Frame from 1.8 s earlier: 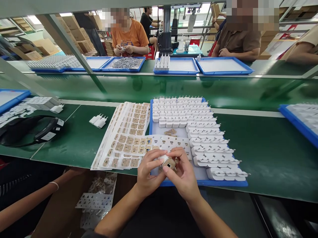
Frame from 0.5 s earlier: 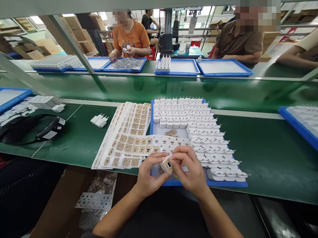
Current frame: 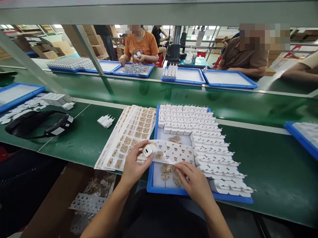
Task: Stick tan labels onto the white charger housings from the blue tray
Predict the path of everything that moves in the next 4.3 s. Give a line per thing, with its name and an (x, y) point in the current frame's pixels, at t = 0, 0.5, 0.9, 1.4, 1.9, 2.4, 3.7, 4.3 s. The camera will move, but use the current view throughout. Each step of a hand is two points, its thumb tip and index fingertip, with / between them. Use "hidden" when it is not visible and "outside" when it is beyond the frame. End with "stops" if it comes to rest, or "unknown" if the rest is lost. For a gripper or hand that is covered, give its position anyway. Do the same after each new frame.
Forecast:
white charger housing: (149, 151) (111, 122) (98, 120) (95, 118) stops
left hand: (151, 155)/(149, 143) (115, 125)/(110, 122) (109, 125)/(102, 123) (137, 138)/(139, 133) (153, 156)/(156, 146) (152, 157)/(155, 148) (203, 175)/(218, 175) (190, 179)/(188, 164)
right hand: (180, 169)/(174, 167) (179, 173)/(174, 170) (178, 159)/(175, 154) (164, 147)/(159, 144) (158, 154)/(155, 153) (157, 154)/(152, 152) (203, 207)/(200, 210) (200, 197)/(200, 199)

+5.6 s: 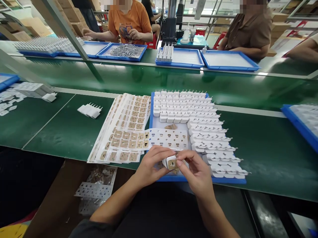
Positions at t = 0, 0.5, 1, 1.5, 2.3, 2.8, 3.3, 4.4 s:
white charger housing: (169, 162) (169, 162) (170, 161) (169, 160) (168, 162) (170, 162) (165, 154) (80, 112)
left hand: (172, 165)/(177, 154) (172, 165)/(176, 154) (172, 163)/(175, 152) (168, 160)/(172, 154) (170, 163)/(171, 160) (171, 162)/(174, 153) (168, 158)/(166, 147) (88, 109)/(81, 106)
right hand: (179, 160)/(179, 161) (177, 159)/(177, 161) (168, 162)/(172, 151) (170, 163)/(171, 152) (173, 162)/(172, 161) (177, 157)/(174, 154) (183, 161)/(179, 159) unknown

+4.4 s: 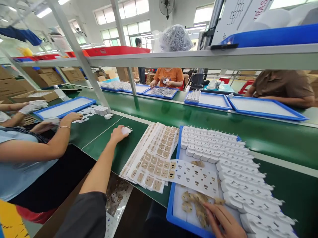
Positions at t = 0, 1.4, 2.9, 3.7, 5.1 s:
partly used white sheet of tan labels: (176, 171) (214, 171) (249, 192) (242, 187) (246, 185)
left hand: (129, 130)/(125, 127) (192, 162)/(191, 160) (222, 174)/(215, 176) (235, 210)/(240, 199) (203, 214)/(200, 195)

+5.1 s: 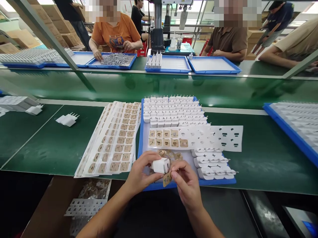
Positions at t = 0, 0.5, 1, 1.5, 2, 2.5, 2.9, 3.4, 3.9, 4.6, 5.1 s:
tan label: (167, 178) (166, 177) (167, 169) (165, 167) (165, 167) (165, 168) (163, 168) (160, 165) (163, 164) (161, 170) (161, 173)
left hand: (164, 174)/(161, 160) (160, 171)/(159, 151) (161, 173)/(162, 157) (162, 174)/(163, 159) (163, 173)/(163, 159) (162, 174)/(163, 160) (162, 174)/(163, 161) (159, 171)/(157, 159) (159, 169)/(159, 161) (161, 171)/(160, 165) (161, 174)/(161, 168)
right hand: (173, 172)/(172, 173) (172, 170)/(171, 171) (173, 163)/(173, 163) (171, 161)/(172, 162) (172, 162)/(172, 163) (172, 163)/(171, 163) (168, 163)/(170, 163) (160, 169)/(161, 156) (161, 166)/(161, 158) (163, 163)/(161, 162) (166, 166)/(162, 165)

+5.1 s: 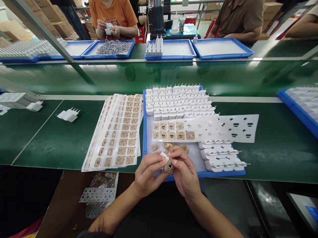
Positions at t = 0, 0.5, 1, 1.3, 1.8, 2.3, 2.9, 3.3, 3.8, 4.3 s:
white charger housing: (167, 163) (167, 158) (97, 131) (89, 119) (86, 117) stops
partly used white sheet of tan labels: (204, 129) (204, 129) (204, 129) (204, 129) (194, 129) (196, 131) (199, 135) (199, 136) (195, 136) (197, 135)
tan label: (169, 167) (173, 169) (175, 147) hidden hidden hidden hidden hidden hidden hidden
left hand: (168, 168)/(168, 162) (168, 164)/(165, 152) (101, 134)/(96, 126) (92, 122)/(84, 121) (130, 116)/(129, 112) (182, 134)/(187, 125) (179, 133)/(184, 126) (182, 129)/(184, 124) (182, 127)/(186, 122) (214, 171)/(219, 166)
right hand: (173, 160)/(170, 159) (180, 168)/(177, 169) (182, 152)/(178, 147) (181, 149)/(176, 146) (193, 130)/(187, 127) (190, 131)/(186, 130) (199, 133)/(197, 136) (195, 130)/(193, 132) (237, 152)/(237, 152) (262, 176)/(261, 176)

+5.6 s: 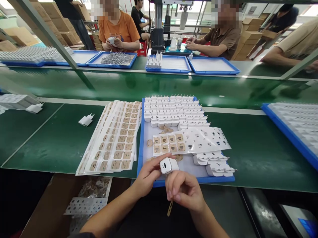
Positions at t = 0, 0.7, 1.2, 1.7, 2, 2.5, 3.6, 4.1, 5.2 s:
white charger housing: (168, 165) (165, 167) (165, 167) (165, 167) (165, 168) (165, 166) (166, 164) (163, 166) (118, 134)
tan label: (170, 208) (169, 170) (167, 169) (167, 169) (166, 170) (167, 166) (167, 165) (164, 170) (178, 156)
left hand: (164, 167)/(171, 155) (169, 174)/(169, 157) (171, 173)/(170, 158) (171, 173)/(170, 158) (171, 172)/(171, 159) (168, 168)/(169, 156) (168, 169)/(167, 159) (167, 170)/(166, 162) (119, 137)/(116, 129)
right hand: (174, 195)/(175, 194) (174, 163)/(175, 164) (173, 164)/(173, 164) (173, 165)/(173, 164) (170, 165)/(172, 164) (166, 165)/(169, 158) (165, 165)/(166, 159) (168, 165)/(165, 162) (183, 161)/(180, 153)

